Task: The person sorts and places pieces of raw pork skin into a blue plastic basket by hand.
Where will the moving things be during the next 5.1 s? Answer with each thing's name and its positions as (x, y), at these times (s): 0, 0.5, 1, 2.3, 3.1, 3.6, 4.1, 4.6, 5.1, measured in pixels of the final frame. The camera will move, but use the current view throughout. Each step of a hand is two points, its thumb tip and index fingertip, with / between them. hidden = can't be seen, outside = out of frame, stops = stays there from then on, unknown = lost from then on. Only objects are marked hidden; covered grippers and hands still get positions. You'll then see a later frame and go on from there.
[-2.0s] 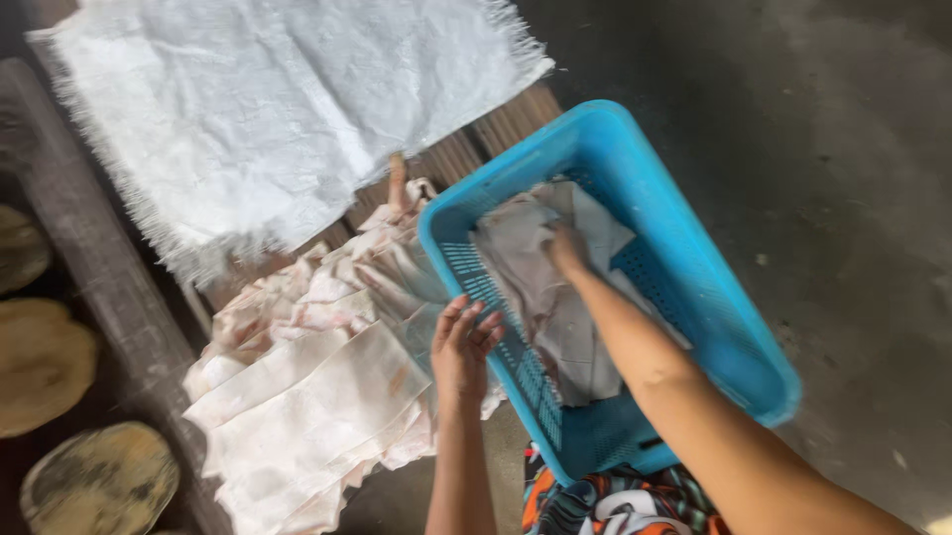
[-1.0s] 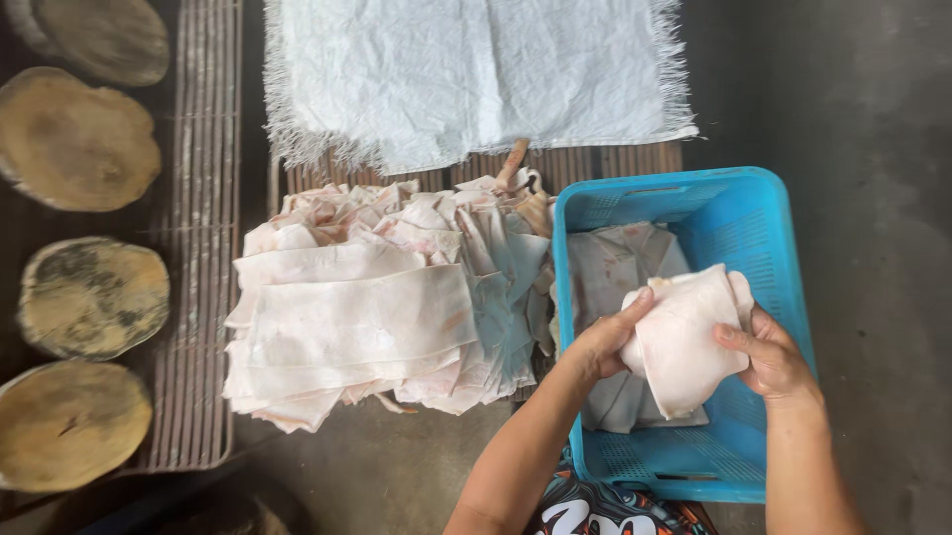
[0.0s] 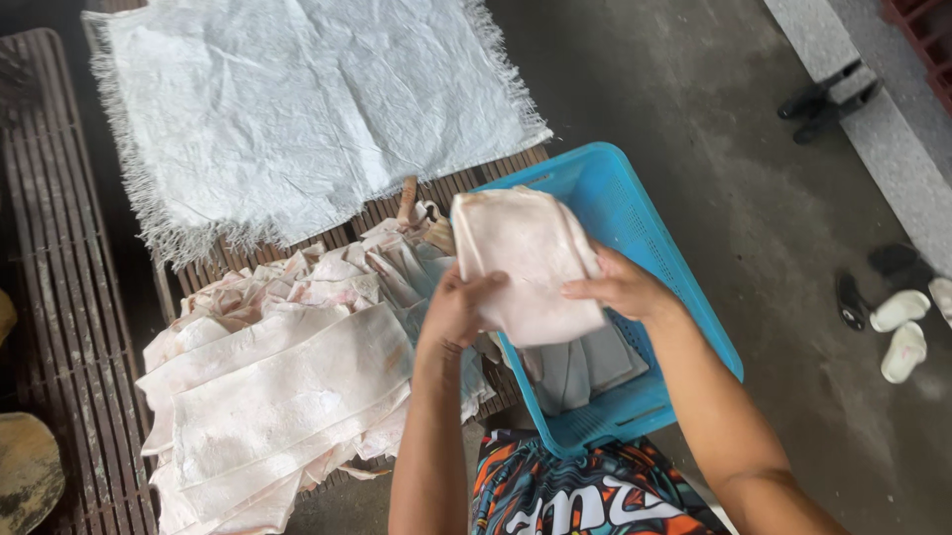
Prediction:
folded stack of pork skin: (527, 265) (425, 319) (431, 316) hidden hidden hidden hidden hidden hidden
bundle of pork skin pieces: (563, 329) (563, 329) (563, 329) (551, 357) (587, 252) (522, 284) (435, 339) (453, 301) (451, 285)
left hand: (501, 278)/(501, 255) (406, 327)/(404, 299) (406, 319)/(392, 292) (514, 288)/(509, 279) (576, 288)/(566, 237) (514, 314)/(499, 262) (427, 352)/(409, 324) (442, 311)/(429, 291) (506, 284)/(500, 272)
right hand: (566, 292)/(551, 240) (460, 335)/(461, 281) (484, 332)/(483, 297) (554, 363)/(554, 351) (613, 259)/(599, 190) (538, 276)/(530, 212) (436, 319)/(442, 275) (470, 335)/(459, 333) (537, 339)/(539, 325)

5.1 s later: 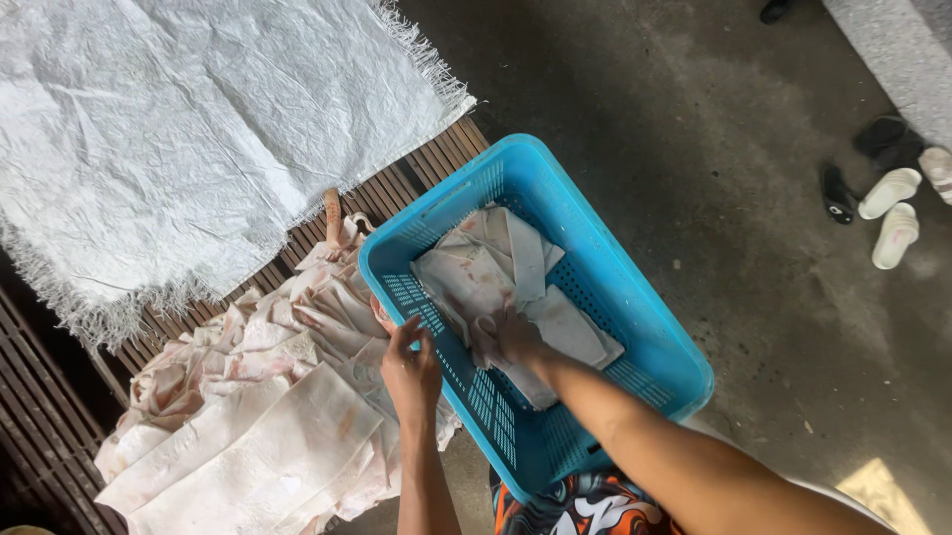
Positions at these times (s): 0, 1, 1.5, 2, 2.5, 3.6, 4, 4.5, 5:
short narrow pork skin strip: (488, 322) (463, 303) (452, 282) (343, 242) (283, 241) (300, 256) stops
wide pork skin strip: (527, 259) (515, 246) (475, 242) (338, 221) (271, 218) (351, 225) stops
red-stained pork skin piece: (467, 270) (467, 270) (467, 270) hidden hidden (468, 273) (485, 288) (406, 337) (419, 329)
rounded pork skin piece: hidden hidden hidden hidden hidden hidden hidden (464, 286) (497, 287)
left hand: (424, 330)/(417, 314) (471, 290)/(478, 297) (458, 281)/(463, 279) (326, 240)/(347, 243) (243, 245)/(271, 251) (447, 296)/(443, 300) (481, 292)/(485, 293) (411, 340)/(416, 330) (401, 340)/(413, 331)
right hand: (490, 345)/(491, 327) (520, 232)/(518, 224) (485, 250)/(484, 238) (340, 233)/(320, 211) (266, 246)/(278, 238) (470, 276)/(463, 267) (533, 297)/(511, 278) (486, 303)/(510, 278) (513, 294)/(504, 280)

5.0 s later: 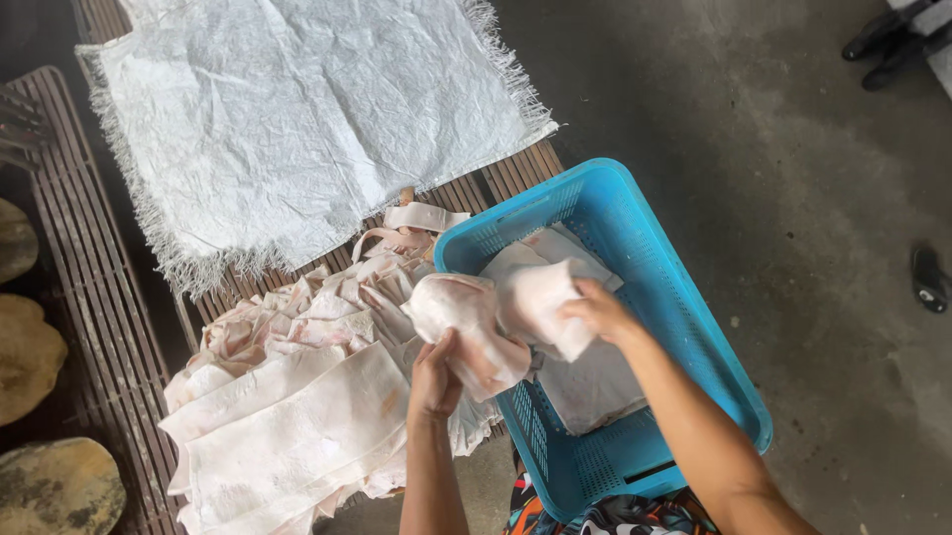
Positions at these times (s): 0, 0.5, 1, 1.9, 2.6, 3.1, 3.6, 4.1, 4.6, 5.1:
red-stained pork skin piece: (466, 330) (539, 302) (506, 336) (399, 340) (411, 329) (411, 329) (411, 329) (411, 329) hidden hidden
rounded pork skin piece: (547, 305) (575, 274) (513, 305) (407, 328) (422, 302) stops
square stack of pork skin: (592, 386) (592, 386) (592, 386) (592, 386) (592, 386) (593, 373) (607, 372) (597, 282) (417, 377) (400, 396)
left hand: (448, 333)/(461, 328) (495, 287)/(538, 276) (463, 335)/(458, 305) (328, 351)/(305, 339) (516, 342)/(505, 321) (522, 333)/(512, 318) (533, 319)/(526, 304) (548, 297)/(557, 271) (384, 384)/(387, 359) (366, 402)/(366, 390)
right hand: (562, 312)/(555, 298) (624, 300)/(597, 258) (543, 273)/(514, 270) (384, 328)/(384, 300) (601, 361)/(611, 348) (603, 361)/(630, 348) (599, 375)/(592, 351) (654, 269)/(635, 226) (474, 365)/(458, 314) (445, 390)/(443, 332)

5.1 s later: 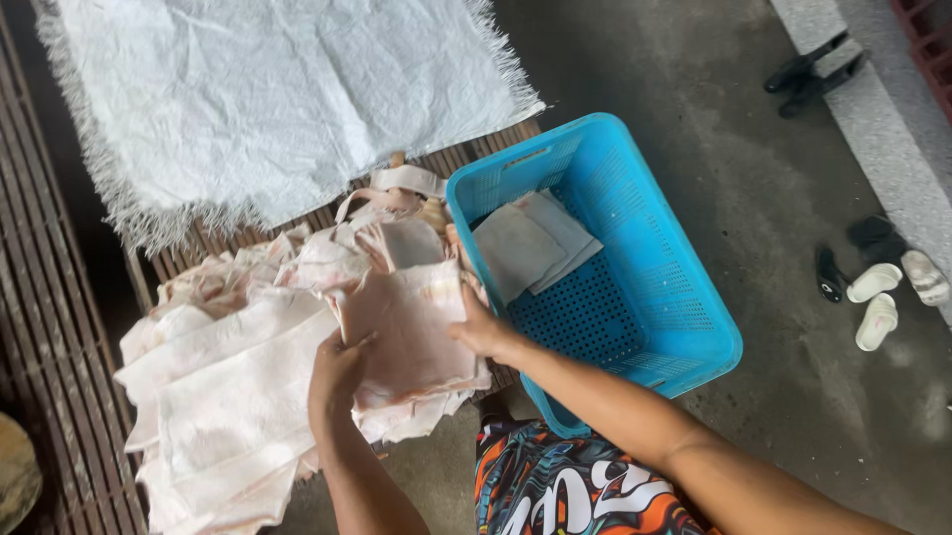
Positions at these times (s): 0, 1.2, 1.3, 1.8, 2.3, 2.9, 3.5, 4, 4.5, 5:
square stack of pork skin: (412, 330) (451, 308) (454, 310) (448, 315) (458, 354) stops
flat pale pork skin sheet: (513, 250) (504, 254) (509, 252) (544, 213) (406, 245) (382, 307) (402, 285) stops
rectangular pork skin stack with red spot: (565, 238) (565, 238) (565, 238) (565, 238) (565, 238) (565, 238) (565, 238) (535, 242) (534, 239) (564, 240)
left hand: (373, 337)/(369, 327) (427, 321)/(401, 320) (431, 322)/(406, 322) (430, 315)/(423, 326) (353, 281)/(350, 276) (334, 323)/(316, 319) (505, 251)/(506, 252) (522, 252)/(512, 258) (528, 250)/(521, 257) (540, 255)/(538, 263)
right hand: (453, 330)/(452, 275) (527, 245)/(529, 233) (527, 240)/(531, 232) (578, 225)/(557, 199) (460, 245)/(434, 216) (444, 309)/(433, 262) (564, 221)/(575, 215) (558, 234)/(571, 212) (556, 235)/(569, 209) (567, 220)/(585, 220)

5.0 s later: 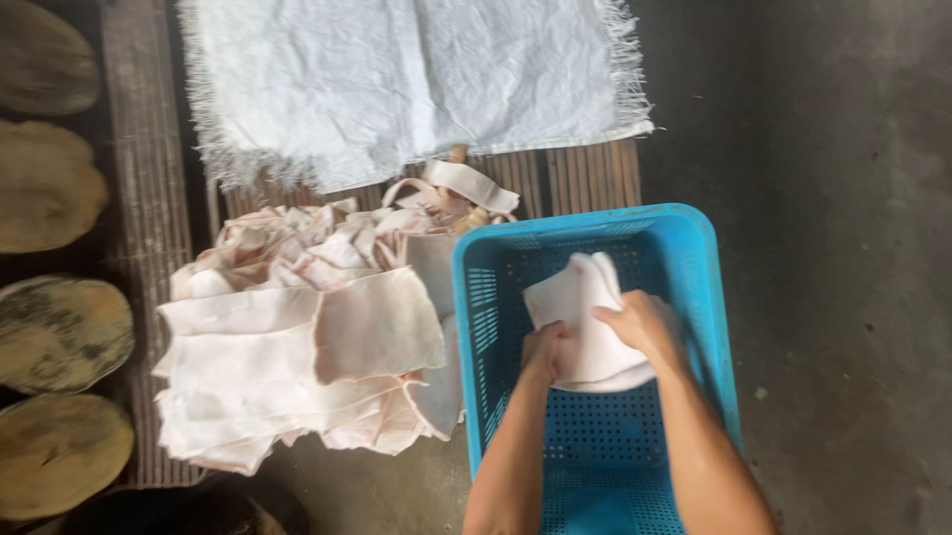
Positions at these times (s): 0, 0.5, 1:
rectangular pork skin stack with red spot: (595, 324) (567, 340) (346, 368)
left hand: (564, 329)/(564, 334) (516, 342)/(515, 325) (305, 385)/(313, 360)
right hand: (593, 312)/(621, 314) (607, 357)/(658, 383) (386, 373)/(435, 374)

